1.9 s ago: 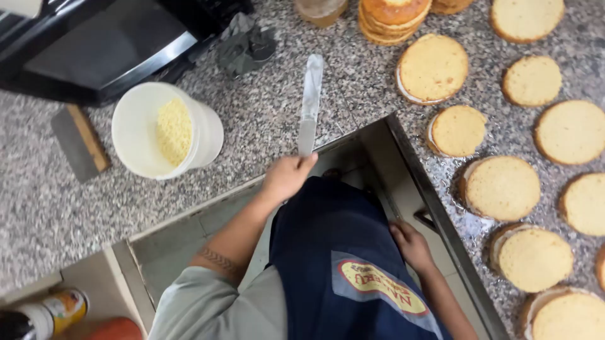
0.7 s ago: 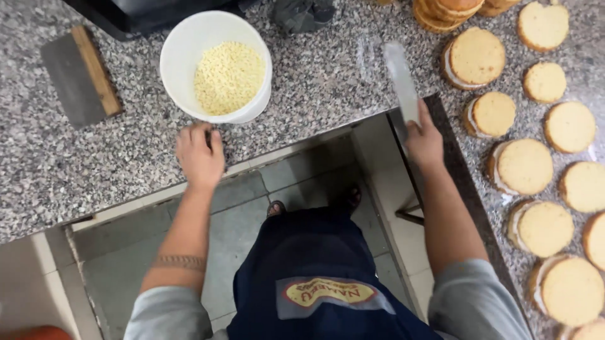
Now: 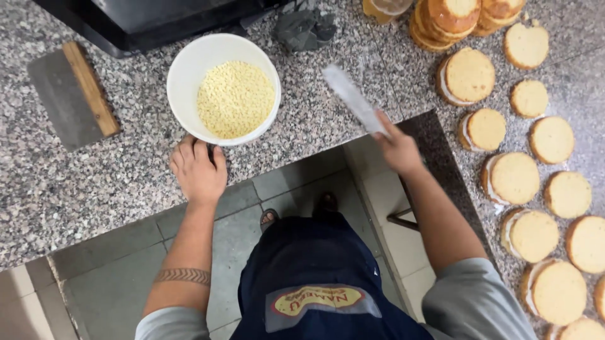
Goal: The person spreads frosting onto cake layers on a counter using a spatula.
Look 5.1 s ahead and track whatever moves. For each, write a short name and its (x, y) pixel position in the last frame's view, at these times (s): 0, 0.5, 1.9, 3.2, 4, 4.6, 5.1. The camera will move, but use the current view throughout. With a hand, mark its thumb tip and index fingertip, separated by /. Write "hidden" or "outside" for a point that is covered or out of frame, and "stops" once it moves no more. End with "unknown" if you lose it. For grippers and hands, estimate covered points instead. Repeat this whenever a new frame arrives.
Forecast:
metal icing spatula: (360, 107) (364, 110) (323, 177) (371, 153) (348, 214) (361, 332) outside
left hand: (219, 151)/(204, 139) (213, 150)/(199, 138) (201, 154)/(186, 144) (191, 156)/(176, 145) (204, 142)/(191, 129) unknown
right hand: (379, 135)/(383, 111) (382, 135)/(386, 111) (352, 198)/(350, 174) (379, 173)/(375, 181) (365, 234)/(365, 247) outside outside

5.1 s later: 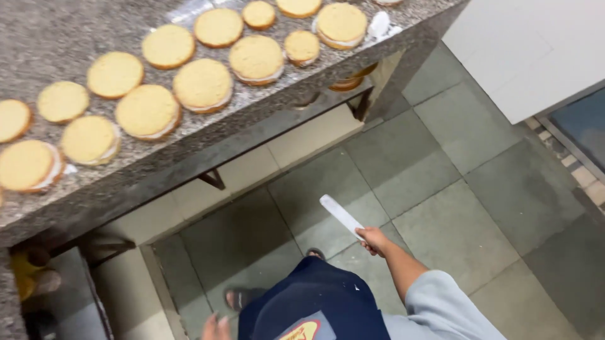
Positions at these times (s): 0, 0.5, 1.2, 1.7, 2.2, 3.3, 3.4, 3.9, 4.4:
metal icing spatula: (345, 218) (376, 199) (421, 69) (386, 66) (390, 65) (406, 49) (415, 55) (395, 75) (403, 74)
left hand: (225, 295)/(220, 290) (266, 262)/(251, 264) (277, 170)/(276, 174) (293, 198)/(293, 206) (297, 186)/(295, 192) (298, 191)/(297, 197) (298, 191)/(296, 197) (299, 185)/(298, 189) (301, 190)/(299, 196)
right hand: (352, 226)/(353, 232) (386, 219)/(388, 226) (423, 89)/(432, 76) (398, 81)/(400, 65) (411, 80)/(404, 73) (420, 70)/(421, 62) (427, 73)/(430, 59) (417, 88)/(416, 74) (415, 91)/(412, 85)

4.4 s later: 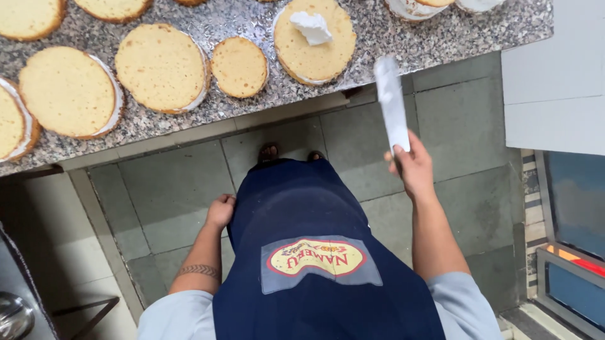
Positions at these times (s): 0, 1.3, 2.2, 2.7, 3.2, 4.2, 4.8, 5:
metal icing spatula: (393, 111) hidden (423, 97) (423, 126) (439, 117) (448, 84) (387, 110) (391, 117)
left hand: (234, 196)/(233, 196) (242, 193)/(240, 193) (251, 187)/(250, 182) (472, 283)/(492, 261) unknown
right hand: (395, 147)/(398, 129) (565, 132)/(546, 137) (418, 136)/(426, 121) (431, 162)/(435, 149) (472, 147)/(473, 139) (450, 123)/(452, 109) (383, 151)/(391, 133) (389, 155)/(395, 141)

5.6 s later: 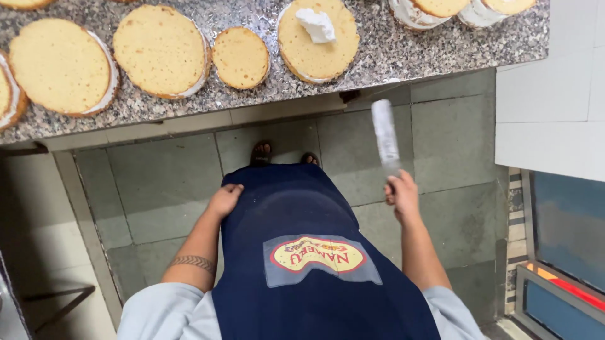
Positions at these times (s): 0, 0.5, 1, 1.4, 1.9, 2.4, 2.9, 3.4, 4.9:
metal icing spatula: (387, 144) (360, 133) (534, 114) outside outside outside outside outside outside
left hand: (240, 183)/(238, 185) (248, 190)/(242, 195) (226, 218)/(223, 223) (164, 203)/(174, 212) (102, 188)/(121, 193) (33, 169)/(63, 175) outside/(23, 151) (9, 111)/(39, 114) (143, 176)/(148, 181)
right hand: (393, 177)/(391, 174) (394, 161)/(387, 155) (417, 97)/(411, 109) (319, 40)/(312, 63) outside outside outside outside (221, 35)/outside

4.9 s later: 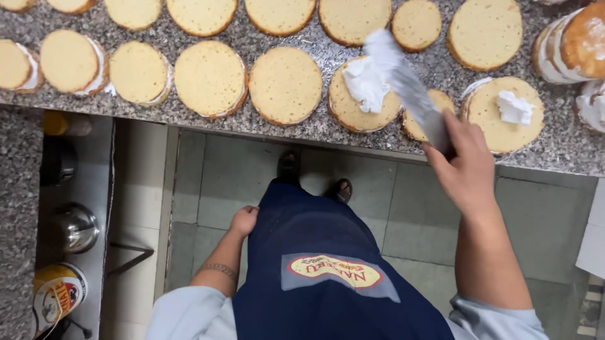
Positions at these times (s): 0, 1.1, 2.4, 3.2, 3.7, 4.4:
metal icing spatula: (414, 94) (374, 126) (369, 110) (383, 114) (384, 123) (370, 135)
left hand: (258, 205)/(257, 208) (247, 193)/(249, 196) (245, 194)/(245, 196) (247, 198)/(249, 198) (246, 202)/(249, 202) (248, 194)/(251, 195)
right hand: (427, 148)/(449, 113) (387, 158)/(389, 138) (381, 146)/(386, 126) (392, 159)/(395, 138) (403, 166)/(399, 146) (386, 178)/(391, 158)

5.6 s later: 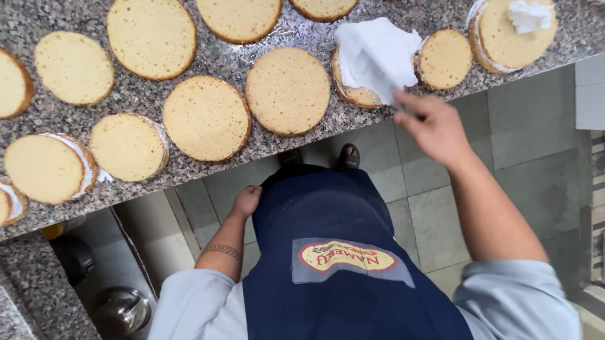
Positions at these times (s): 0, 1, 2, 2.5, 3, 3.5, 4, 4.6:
metal icing spatula: (386, 76) (415, 41) (569, 94) (527, 108) (578, 53) (529, 40) outside outside
left hand: (260, 186)/(259, 189) (304, 215)/(301, 216) (316, 187)/(310, 188) (320, 182)/(316, 185) (322, 182)/(316, 183) (312, 189)/(310, 189) (305, 189)/(303, 190) (296, 201)/(295, 202)
right hand: (401, 121)/(403, 98) (431, 80)/(429, 58) (550, 138)/(565, 121) (549, 142)/(549, 124) (579, 106)/(565, 112) (513, 97)/(527, 92) (545, 20)/(537, 7) outside

